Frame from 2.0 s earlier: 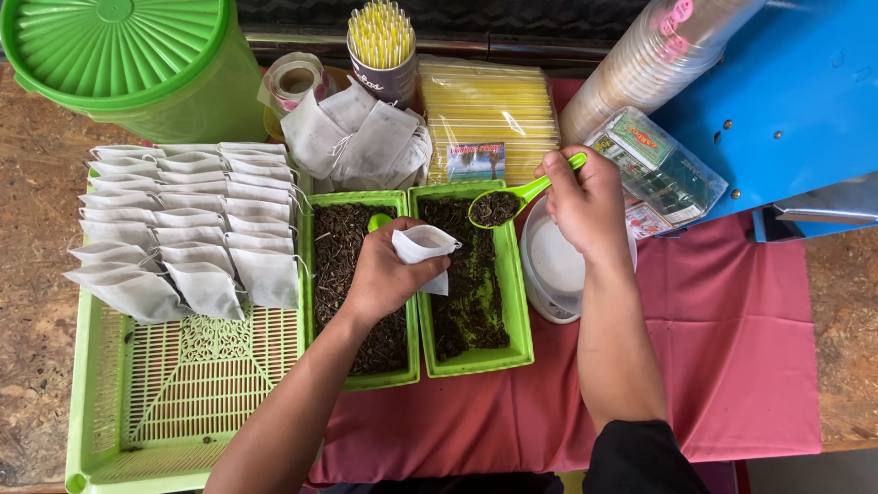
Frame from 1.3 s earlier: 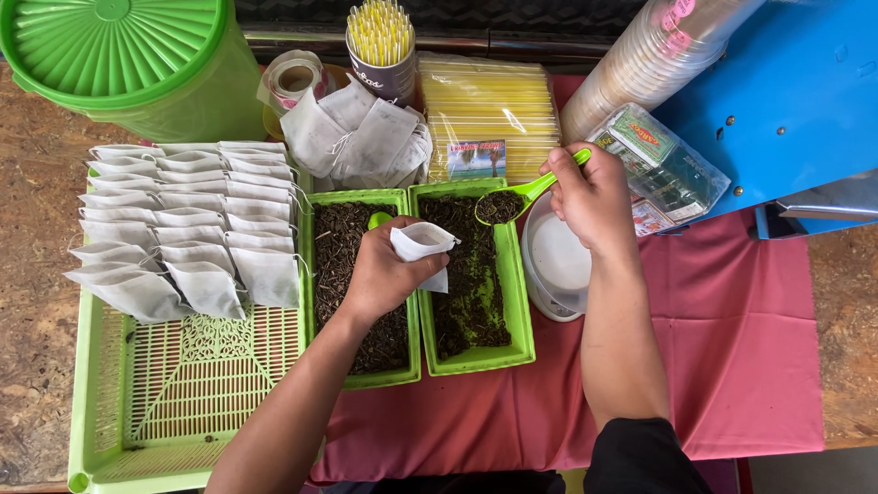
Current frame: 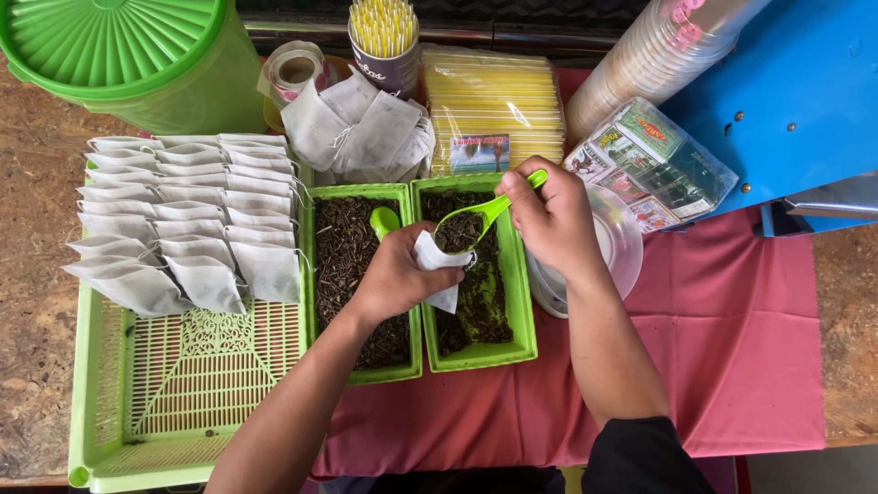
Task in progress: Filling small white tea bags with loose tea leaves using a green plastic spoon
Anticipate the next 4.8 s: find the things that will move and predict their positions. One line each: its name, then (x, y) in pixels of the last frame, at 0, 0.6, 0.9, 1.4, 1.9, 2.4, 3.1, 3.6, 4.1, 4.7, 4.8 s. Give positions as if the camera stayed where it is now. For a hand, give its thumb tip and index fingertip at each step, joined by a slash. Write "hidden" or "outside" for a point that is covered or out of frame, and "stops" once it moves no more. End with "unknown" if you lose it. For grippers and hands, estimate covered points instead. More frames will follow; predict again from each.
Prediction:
green plastic spoon: (487, 213) (470, 220) (466, 226) (467, 219) (473, 222) (471, 224) (466, 227) (465, 228) (469, 223) stops
left hand: (460, 278)/(454, 250) (463, 276)/(453, 259) (464, 277)/(455, 253) (456, 271)/(451, 228) (456, 272)/(452, 250) stops
right hand: (510, 175)/(501, 191) (477, 195)/(475, 216) (467, 202)/(467, 223) (477, 190)/(470, 203) (482, 196)/(479, 209) (484, 202)/(481, 214) (475, 209)/(472, 222) (474, 209)/(473, 223) (479, 207)/(478, 221) (485, 204)/(479, 218) (490, 202)/(483, 216)

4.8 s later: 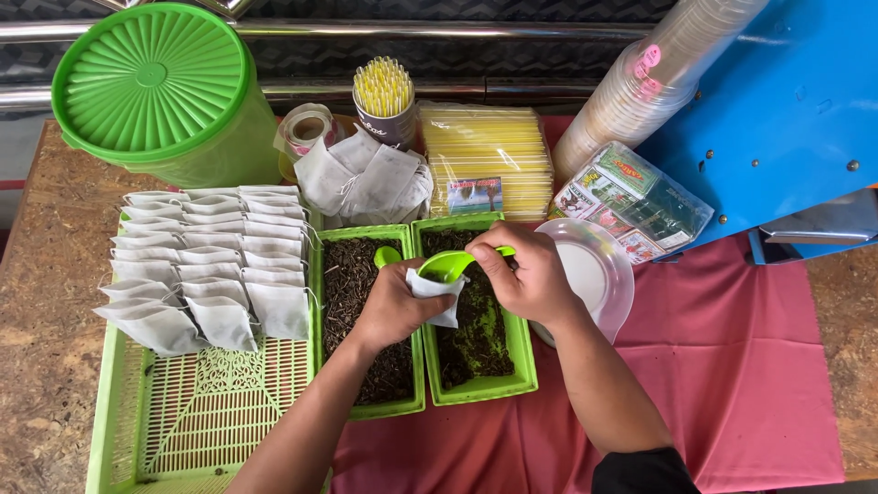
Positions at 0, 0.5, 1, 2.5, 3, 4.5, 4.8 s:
small white tea bag: (436, 294) (436, 296) (436, 297) (437, 294) (436, 292) (436, 274) (437, 274)
green plastic spoon: (462, 259) (460, 260) (460, 260) (476, 244) (472, 254) (490, 229) (490, 229)
right hand: (475, 241)/(471, 253) (476, 238)/(470, 249) (476, 238)/(471, 248) (482, 239)/(489, 213) (475, 240)/(472, 221) (450, 279)/(446, 269) (451, 280)/(445, 268)

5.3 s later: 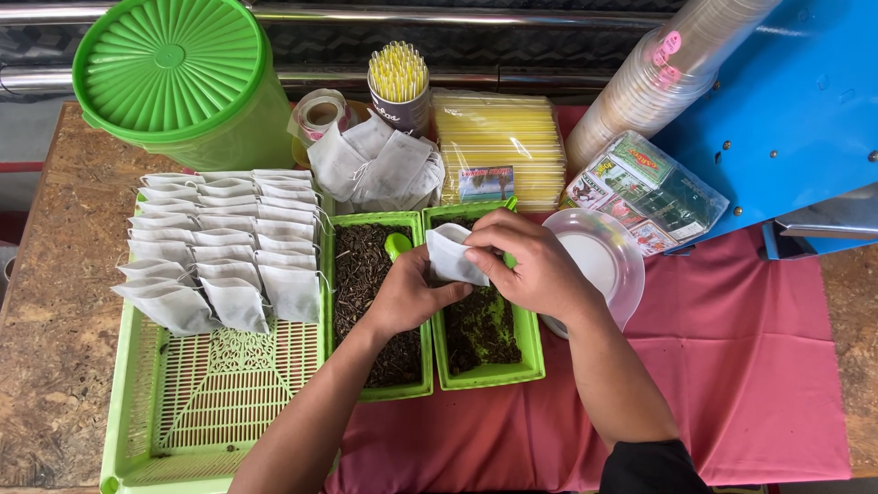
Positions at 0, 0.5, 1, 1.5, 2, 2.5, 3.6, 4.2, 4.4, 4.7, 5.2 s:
small white tea bag: (453, 257) (449, 257) (454, 254) (457, 254) (459, 257) (457, 259) (448, 238) (454, 234) (451, 233) (446, 230) (455, 230)
left hand: (467, 288)/(462, 271) (474, 282)/(468, 268) (465, 280)/(461, 264) (460, 282)/(464, 261) (468, 281)/(467, 269) (469, 272)/(464, 280) (458, 265)/(458, 273) (452, 252)/(454, 253) (452, 255)/(450, 250) (448, 249)/(445, 252) (463, 253)/(453, 237)
right hand: (469, 254)/(464, 252) (471, 261)/(465, 259) (466, 263)/(461, 256) (461, 276)/(468, 265) (471, 275)/(472, 269) (483, 253)/(470, 237) (459, 242)/(456, 222) (471, 231)/(470, 224) (468, 238)/(470, 228) (485, 217)/(483, 209) (492, 222)/(492, 183)

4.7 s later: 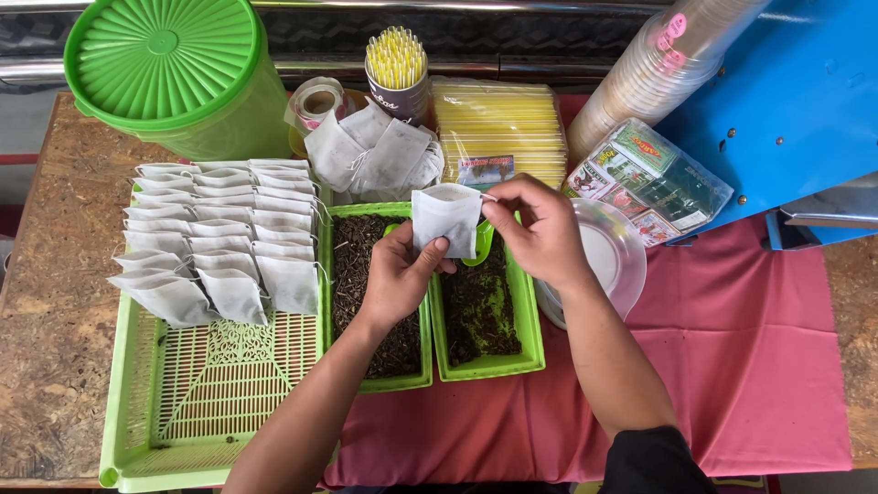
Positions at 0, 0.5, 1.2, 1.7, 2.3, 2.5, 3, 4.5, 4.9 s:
small white tea bag: (446, 220) (454, 219) (544, 233) (546, 250) (549, 255) (549, 255) (549, 258) (576, 237) (588, 230)
left hand: (447, 239)/(445, 242) (463, 243)/(452, 227) (557, 256)/(550, 234) (554, 270)/(552, 250) (554, 275)/(552, 257) (554, 276)/(552, 256) (553, 280)/(552, 259) (564, 257)/(564, 231) (574, 247)/(568, 233)
right hand: (485, 206)/(483, 198) (492, 211)/(493, 171) (565, 284)/(559, 269) (547, 331)/(533, 311) (584, 336)/(580, 316) (586, 338)/(580, 321) (575, 345)/(575, 341) (594, 234)/(596, 236) (608, 224)/(601, 216)

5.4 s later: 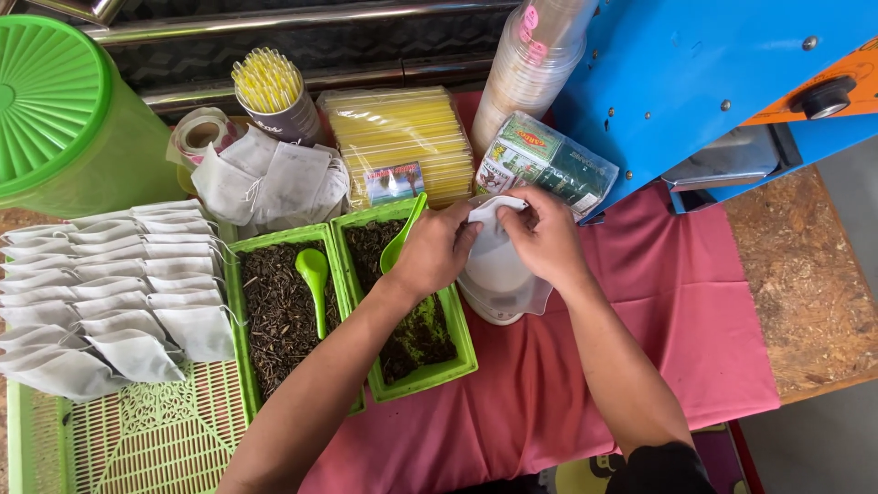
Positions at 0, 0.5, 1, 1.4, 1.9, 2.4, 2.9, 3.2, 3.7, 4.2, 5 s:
small white tea bag: (494, 218) (482, 211) (475, 205) stops
left hand: (477, 222)/(473, 222) (455, 222)/(455, 187) (373, 263)/(380, 247) (355, 277)/(363, 253) (357, 278)/(363, 253) (354, 286)/(365, 256) (363, 284)/(365, 258) (362, 281)/(367, 259) (365, 275)/(369, 260) (358, 276)/(371, 264) (368, 281)/(370, 265)
right hand: (502, 208)/(500, 197) (495, 209)/(504, 178) (375, 263)/(368, 257) (356, 279)/(355, 271) (357, 279)/(354, 272) (358, 291)/(356, 280) (372, 323)/(355, 284) (385, 336)/(356, 289) (378, 312)/(361, 274) (368, 308)/(361, 290) (374, 338)/(375, 327)

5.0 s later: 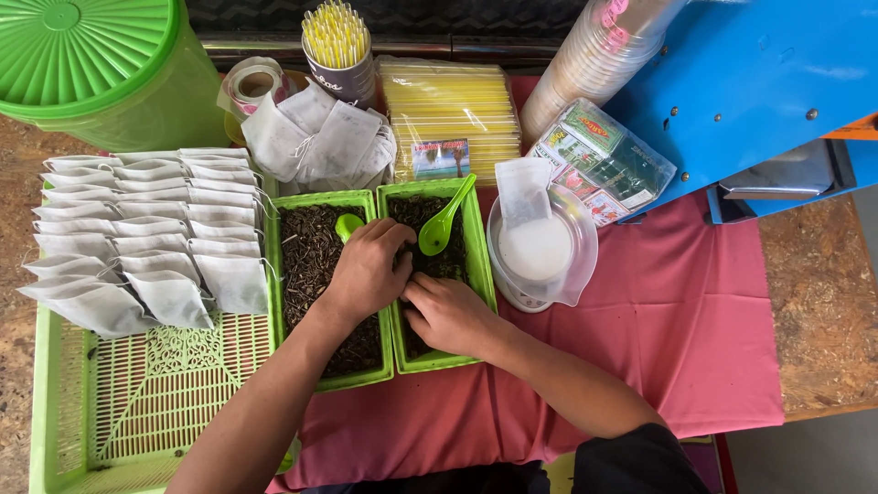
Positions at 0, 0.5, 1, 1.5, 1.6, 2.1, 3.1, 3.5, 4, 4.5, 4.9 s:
small white tea bag: (524, 191) (524, 191) (524, 191) (524, 191) (524, 191) (526, 185) (508, 227) (445, 243) (421, 229) (357, 234) (247, 277)
left hand: (407, 254)/(411, 239) (408, 253)/(412, 242) (410, 254)/(412, 243) (410, 250)/(415, 239) (416, 249)/(418, 239) (502, 211)/(500, 198) (485, 256)/(499, 241) (438, 268)/(422, 207) (420, 243)/(415, 242) (359, 259)/(349, 266) (250, 306)/(252, 291)
right hand: (406, 312)/(408, 301) (405, 310)/(410, 303) (406, 301)/(414, 292) (415, 284)/(416, 278) (429, 271)/(426, 266) (521, 225)/(524, 209) (516, 238)/(522, 200) (471, 236)/(457, 228) (433, 236)/(427, 197) (368, 236)/(374, 235) (263, 278)/(251, 273)

